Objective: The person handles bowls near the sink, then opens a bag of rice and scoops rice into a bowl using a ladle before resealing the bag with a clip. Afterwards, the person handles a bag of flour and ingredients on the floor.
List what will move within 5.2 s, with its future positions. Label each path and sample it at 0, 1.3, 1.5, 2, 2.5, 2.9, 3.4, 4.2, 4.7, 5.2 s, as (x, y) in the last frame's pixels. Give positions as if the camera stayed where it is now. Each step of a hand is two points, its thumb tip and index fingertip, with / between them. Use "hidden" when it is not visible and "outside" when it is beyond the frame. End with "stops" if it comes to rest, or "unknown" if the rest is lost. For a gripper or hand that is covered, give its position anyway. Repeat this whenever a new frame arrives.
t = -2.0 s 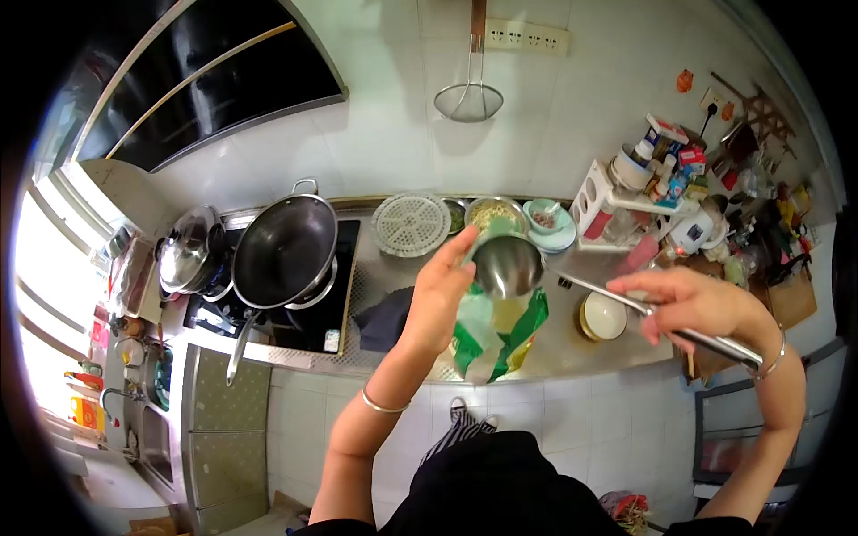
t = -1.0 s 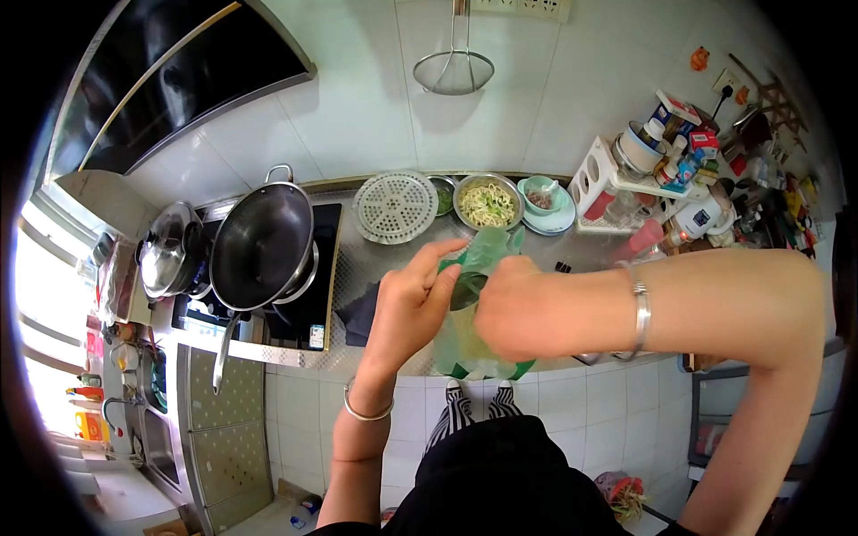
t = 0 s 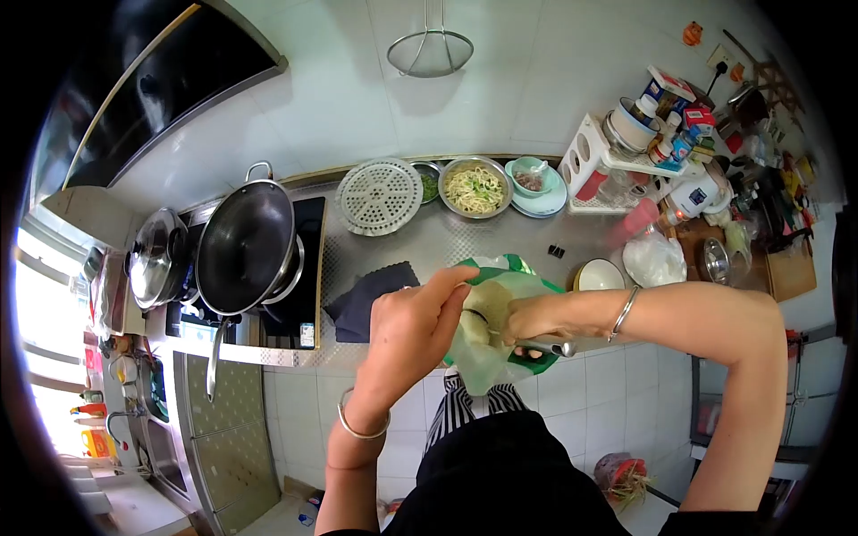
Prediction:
steel ladle: (526, 344) (589, 320) (591, 328) (599, 355) (599, 370) (618, 368) (647, 366) (700, 365) (744, 335) (745, 315)
green and yellow rice bag: (496, 328) (484, 311) (487, 310) (485, 308) (483, 307) (484, 302) (475, 308) stops
left hand: (461, 290)/(468, 278) (568, 414)/(580, 397) (562, 407)/(570, 386) (574, 406)/(573, 385) (563, 407)/(560, 386) (570, 402)/(573, 382) (580, 401)/(583, 381) (488, 401)/(486, 325) (604, 329)/(608, 276) (634, 288)/(646, 258)
right hand: (505, 345)/(508, 350) (626, 315)/(583, 314) (642, 325)/(591, 320) (652, 357)/(598, 345) (667, 380)/(608, 361) (686, 380)/(628, 359) (721, 376)/(656, 355) (782, 372)/(717, 359) (798, 351)/(755, 331) (778, 329)/(748, 319)

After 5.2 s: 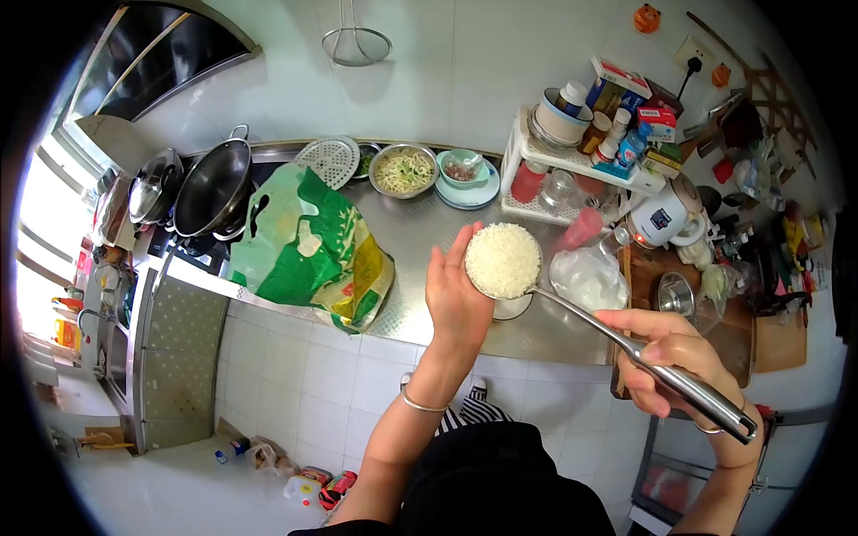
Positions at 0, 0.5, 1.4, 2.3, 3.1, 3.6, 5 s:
steel ladle: (579, 312) (563, 325) (529, 320) (529, 323) (537, 325) (536, 323) (522, 334)
left hand: (435, 251)/(473, 227) (456, 270)/(486, 260) (447, 270)/(470, 267) (437, 280)/(461, 275) (448, 276)/(471, 271) (444, 274)/(469, 268) (462, 275)/(478, 269)
right hand: (651, 355)/(599, 328) (597, 348)/(569, 327) (533, 360)/(537, 325) (534, 362)/(534, 327) (545, 367)/(547, 330) (543, 368)/(544, 330) (535, 377)/(527, 341)

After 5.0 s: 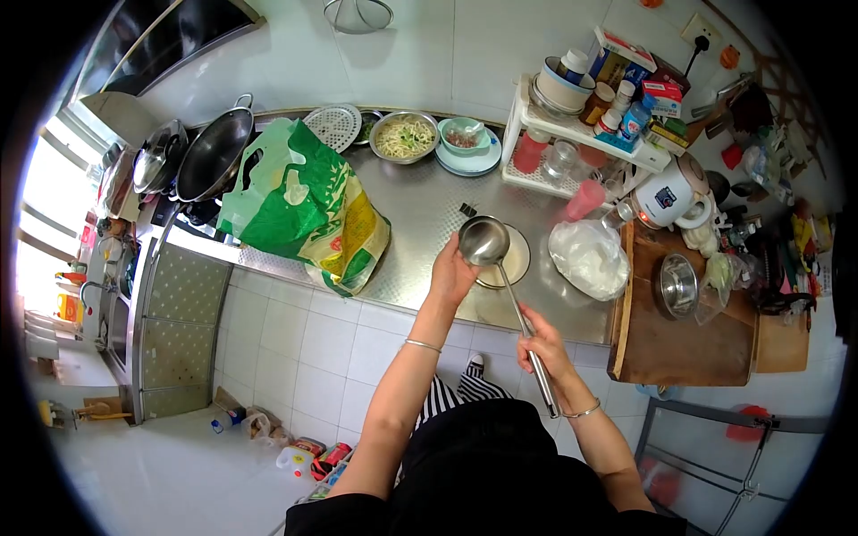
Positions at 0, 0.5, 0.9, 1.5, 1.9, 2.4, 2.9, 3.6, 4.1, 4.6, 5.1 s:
steel ladle: (512, 297) (510, 297) (483, 296) (455, 281) (391, 201) (286, 162) (292, 176) (283, 200) (295, 230) (279, 193) (271, 184)
left hand: (454, 235)/(471, 230) (467, 238)/(476, 232) (461, 236)/(473, 236) (434, 215)/(452, 216) (297, 160)/(333, 140) (171, 216)/(195, 181) (191, 185)/(214, 156) (193, 217)/(219, 183) (196, 226)/(217, 194) (200, 229)/(222, 195) (188, 224)/(206, 187)
right hand: (524, 343)/(518, 306) (513, 338)/(512, 308) (483, 332)/(487, 306) (445, 331)/(460, 298) (426, 296)/(415, 231) (334, 206)/(315, 165) (312, 205)/(319, 173) (270, 200)/(281, 202) (279, 227)/(290, 230) (275, 193)/(284, 199) (268, 188)/(289, 184)

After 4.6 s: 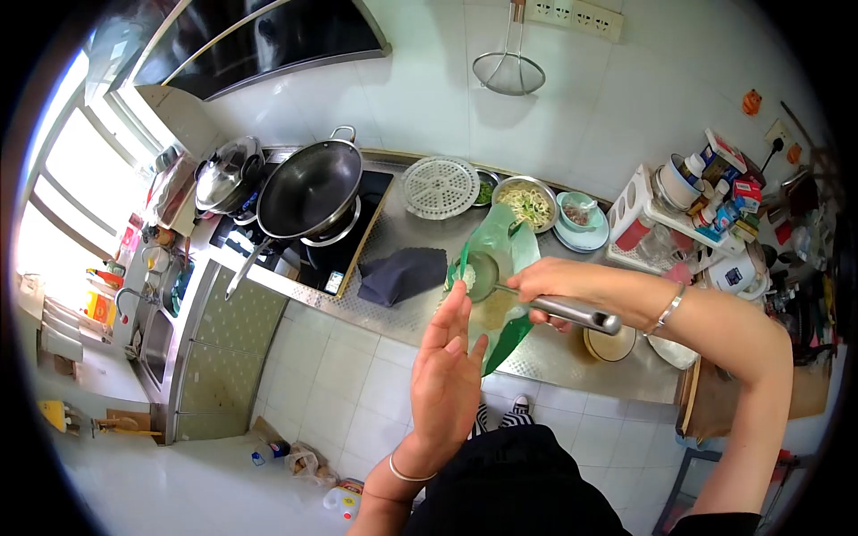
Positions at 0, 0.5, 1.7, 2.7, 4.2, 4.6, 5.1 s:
steel ladle: (526, 297) (565, 306) (692, 346) (631, 362) (627, 310) (618, 303) (626, 303)
green and yellow rice bag: (493, 295) (494, 294) (471, 289) stops
left hand: (455, 340)/(459, 290) (453, 338)/(447, 280) (623, 315)/(627, 292) (590, 322)/(595, 321) (604, 327)/(604, 327) stops
right hand: (522, 297)/(529, 305) (607, 327)/(568, 302) (745, 386)/(723, 353) (648, 402)/(652, 367) (641, 341)/(645, 333) (635, 333)/(638, 325) (653, 340)/(655, 327)

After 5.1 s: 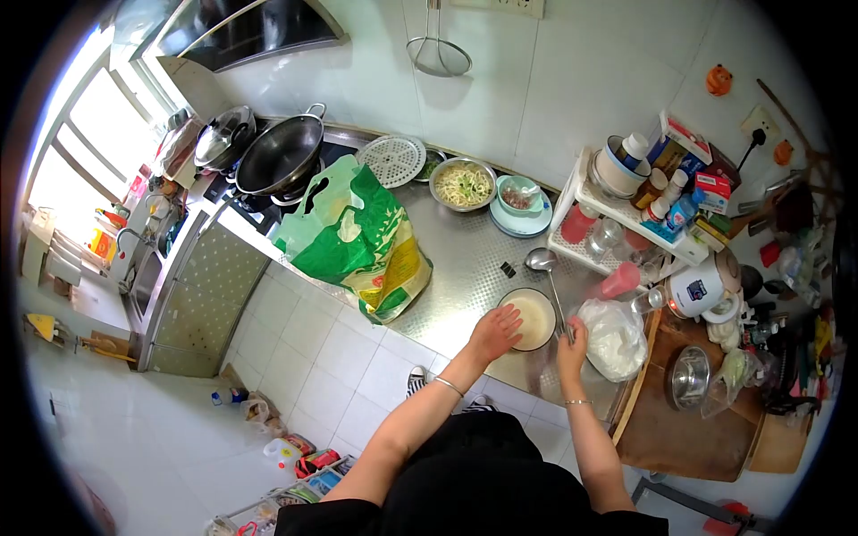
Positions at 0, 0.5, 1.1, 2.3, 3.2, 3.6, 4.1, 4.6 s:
green and yellow rice bag: (354, 241) (354, 241) (363, 234) (355, 240) (362, 247) (368, 259) (365, 261) (373, 245)
left hand: (501, 308)/(514, 306) (453, 321)/(459, 312) (327, 277)/(312, 261) (304, 258)/(300, 247) (316, 235)/(311, 217) (316, 235)/(312, 220) (319, 239)/(315, 222) (325, 233)/(326, 219)
right hand: (568, 336)/(571, 321) (504, 337)/(498, 332) (383, 228)/(381, 217) (361, 184)/(359, 178) (394, 232)/(394, 230) (443, 231)/(443, 225) (443, 223)/(442, 220) (384, 240)/(396, 220)

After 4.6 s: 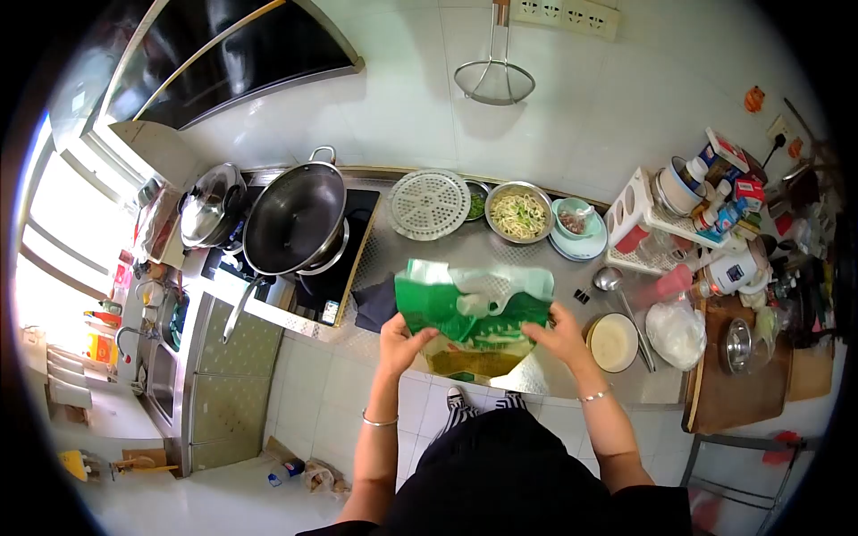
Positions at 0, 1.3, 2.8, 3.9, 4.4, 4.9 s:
green and yellow rice bag: (473, 319) (458, 323) (469, 339) (457, 340) (470, 349) (475, 345)
left hand: (436, 330)/(428, 310) (459, 359)/(452, 347) (460, 362)/(441, 331) (481, 358)/(474, 340) (455, 342)/(453, 310) (461, 324)/(452, 314)
right hand: (524, 329)/(525, 300) (459, 255)/(453, 250) (500, 349)/(515, 312) (465, 314)/(467, 310) (465, 315)/(470, 303) (490, 332)/(504, 326)

